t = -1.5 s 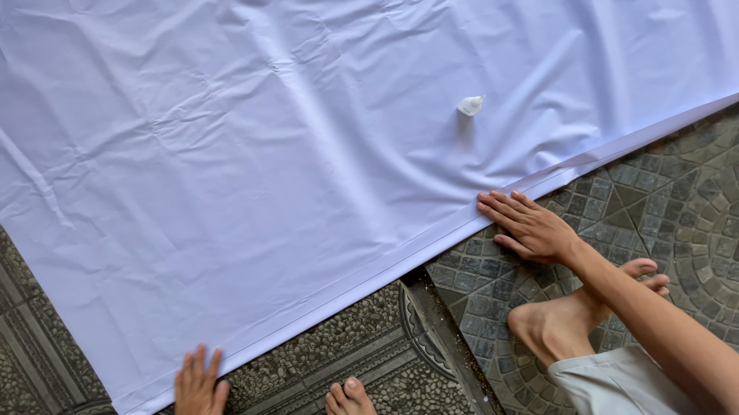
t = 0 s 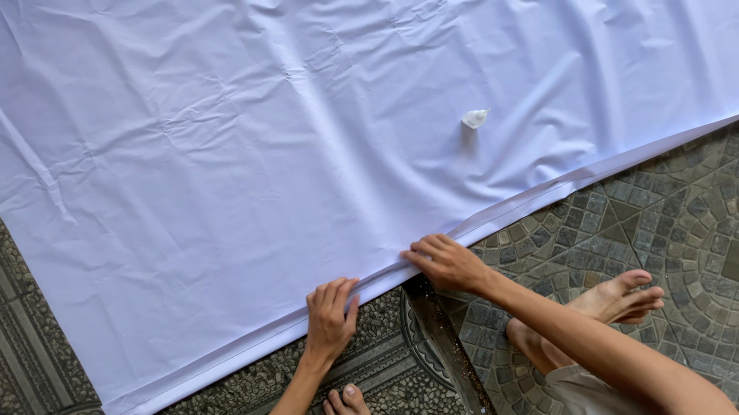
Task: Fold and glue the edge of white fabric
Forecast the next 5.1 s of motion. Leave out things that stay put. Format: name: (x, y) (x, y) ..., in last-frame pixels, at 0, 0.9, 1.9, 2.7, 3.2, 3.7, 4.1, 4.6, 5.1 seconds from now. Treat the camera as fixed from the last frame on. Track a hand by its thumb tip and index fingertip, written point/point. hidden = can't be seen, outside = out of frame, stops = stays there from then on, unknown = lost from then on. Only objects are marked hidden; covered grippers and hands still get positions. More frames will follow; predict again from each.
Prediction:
large white fabric banner with red side: (393, 127) (402, 106) (432, 76) (447, 77) (448, 76) (449, 70) (449, 65) (451, 54) (457, 48)
left hand: (359, 305)/(356, 287) (437, 269)/(452, 250) (452, 260)/(464, 241) (453, 260)/(467, 238) (454, 260)/(468, 239) (461, 266)/(465, 240) (507, 236)/(512, 216) (510, 226)/(517, 207) (512, 224)/(520, 204)
right hand: (420, 270)/(405, 259) (490, 229)/(486, 218) (500, 235)/(493, 217) (508, 233)/(498, 217) (509, 231)/(500, 216) (509, 232)/(500, 217) (517, 226)/(505, 214) (529, 216)/(521, 203) (535, 213)/(526, 200)

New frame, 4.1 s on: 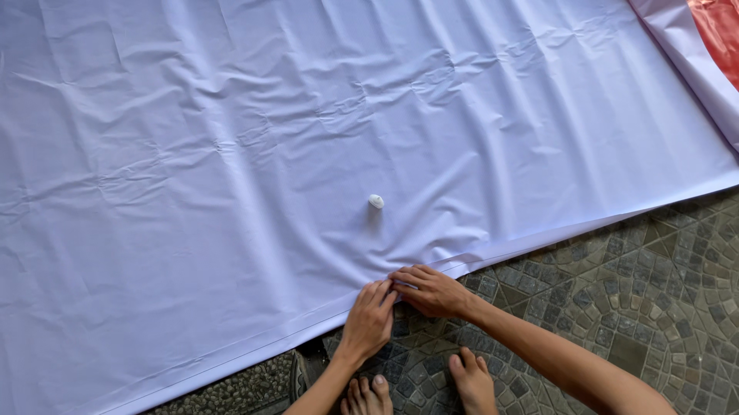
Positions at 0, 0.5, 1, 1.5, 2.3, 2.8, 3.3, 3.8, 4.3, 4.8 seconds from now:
large white fabric banner with red side: (352, 159) (355, 150) (359, 147) (381, 142) (394, 144) (394, 139) (385, 142) (389, 145) stops
left hand: (391, 315)/(398, 296) (399, 304)/(406, 287) (401, 302)/(409, 285) (401, 303)/(418, 281) (429, 295)/(423, 267) (427, 328)/(418, 312) (431, 344)/(434, 338) (429, 287)/(431, 258) (485, 288)/(494, 259) (521, 279)/(530, 248)
right hand: (405, 305)/(394, 292) (417, 297)/(409, 284) (421, 294)/(412, 282) (446, 291)/(433, 278) (576, 227)/(583, 229) (564, 212)/(568, 204) (605, 204)/(613, 197) (604, 205)/(613, 192) (601, 196)/(612, 190) (607, 200)/(621, 185)

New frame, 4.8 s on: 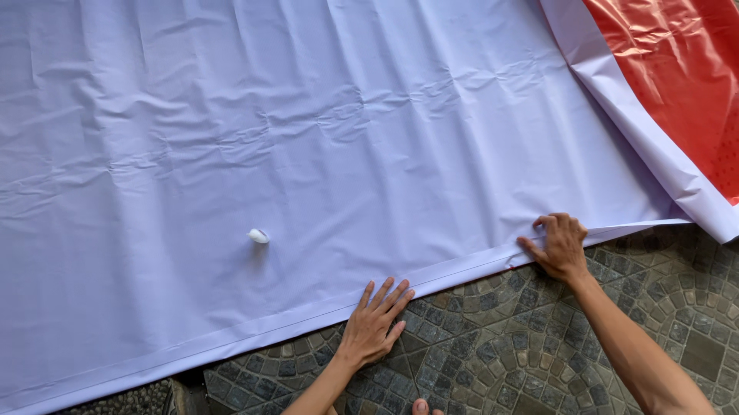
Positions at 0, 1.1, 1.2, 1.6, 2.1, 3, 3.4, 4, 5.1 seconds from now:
large white fabric banner with red side: (289, 173) (301, 170) (301, 169) (293, 166) (294, 167) (298, 164) (305, 168) (316, 167) (356, 154)
left hand: (406, 327)/(414, 296) (405, 322)/(416, 293) (403, 320)/(415, 293) (405, 314)/(413, 294) (408, 302)/(413, 286) (413, 293)/(416, 282) (428, 289)/(423, 276) (426, 292)/(426, 265) (530, 271)/(546, 245)
right hand: (521, 245)/(539, 230) (553, 249)/(563, 245) (505, 272)/(508, 264) (425, 312)/(418, 290) (415, 305)/(410, 280) (427, 298)/(416, 281) (443, 292)/(437, 273) (522, 250)/(531, 248) (570, 239)/(580, 237)

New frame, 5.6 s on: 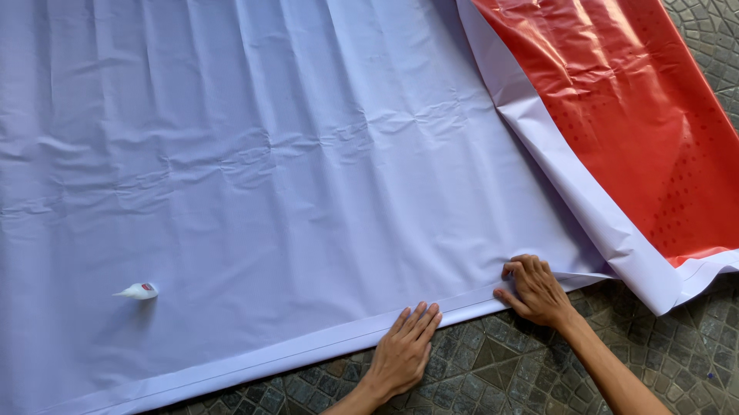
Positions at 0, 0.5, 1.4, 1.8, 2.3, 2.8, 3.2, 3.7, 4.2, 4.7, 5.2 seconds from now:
large white fabric banner with red side: (248, 202) (265, 198) (271, 201) (271, 202) (304, 189) (318, 176) (309, 187) (257, 200) (201, 215) (187, 224) (185, 217)
left hand: (434, 352)/(444, 321) (486, 337)/(500, 303) (487, 342)/(503, 311) (496, 324)/(510, 303) (514, 311)/(532, 288) (507, 310)/(523, 294) (487, 318)/(513, 300) (342, 368)/(354, 337) (289, 382)/(301, 351) (264, 391)/(274, 357) (191, 407)/(199, 376)
right hand: (499, 299)/(507, 282) (499, 297)/(514, 278) (522, 298)/(534, 264) (525, 296)/(537, 263) (524, 298)/(530, 270) (517, 306)/(526, 280) (514, 308)/(523, 283) (515, 307)/(522, 283) (494, 315)/(520, 281) (416, 332)/(423, 294) (484, 308)/(491, 273)

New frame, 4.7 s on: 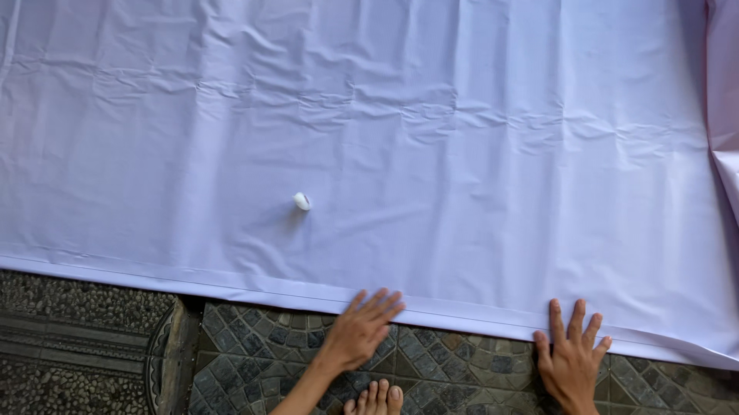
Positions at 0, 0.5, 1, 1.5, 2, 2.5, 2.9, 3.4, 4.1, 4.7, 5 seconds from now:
small white glue bottle: (303, 202) (303, 202) (303, 202) (303, 202) (303, 202) (303, 202) (303, 202) (303, 202) (305, 202) (299, 277) (287, 285)
large white fabric banner with red side: (358, 156) (354, 148) (352, 149) (350, 152) (345, 144) (345, 149) (343, 150) (345, 153) (340, 150) (336, 156) (338, 159)
left hand: (388, 334)/(403, 309) (316, 321)/(328, 296) (317, 318)/(323, 293) (317, 313)/(319, 287) (318, 311)/(317, 286) (319, 307)/(320, 279) (318, 307)/(319, 278) (318, 309)/(315, 289) (295, 305)/(289, 291) (248, 291)/(243, 301) (248, 290)/(242, 301)
right hand: (543, 341)/(562, 308) (617, 347)/(637, 315) (593, 342)/(615, 312) (396, 333)/(390, 300) (399, 330)/(387, 299) (406, 348)/(386, 308) (392, 352)/(383, 306) (320, 347)/(311, 302) (302, 215)/(303, 206) (306, 285)/(300, 275) (292, 296)/(290, 289)

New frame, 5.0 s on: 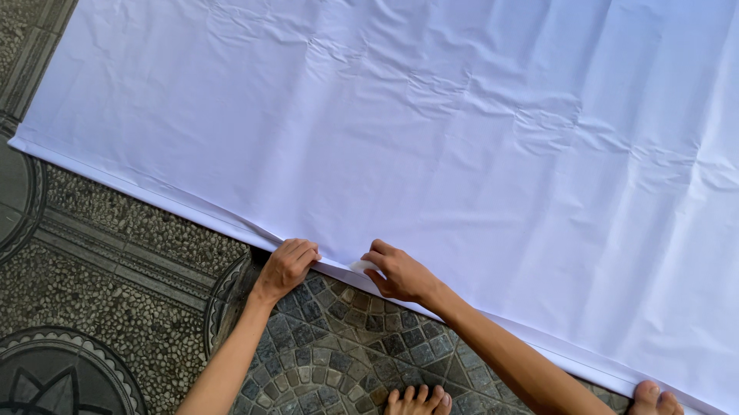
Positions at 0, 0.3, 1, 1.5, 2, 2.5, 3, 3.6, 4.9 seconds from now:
small white glue bottle: (364, 266) (417, 286) (569, 350) (643, 375) (703, 395) outside outside stops
large white fabric banner with red side: (439, 150) (432, 148) (463, 158) (488, 172) (482, 170) (476, 175) (476, 170) (482, 169) (483, 165)
left hand: (319, 260)/(312, 270) (318, 261)/(313, 269) (310, 263)/(316, 263) (308, 254)/(314, 257) (293, 234)/(299, 235) (300, 251)/(303, 252) (311, 256)/(314, 249) (316, 255)/(323, 235) (369, 271)/(375, 239)
right hand: (369, 279)/(367, 272) (425, 302)/(426, 297) (579, 364)/(584, 375) (650, 396)/(658, 414) (704, 410)/(693, 394) outside/(738, 414) outside outside (386, 312)/(383, 278)

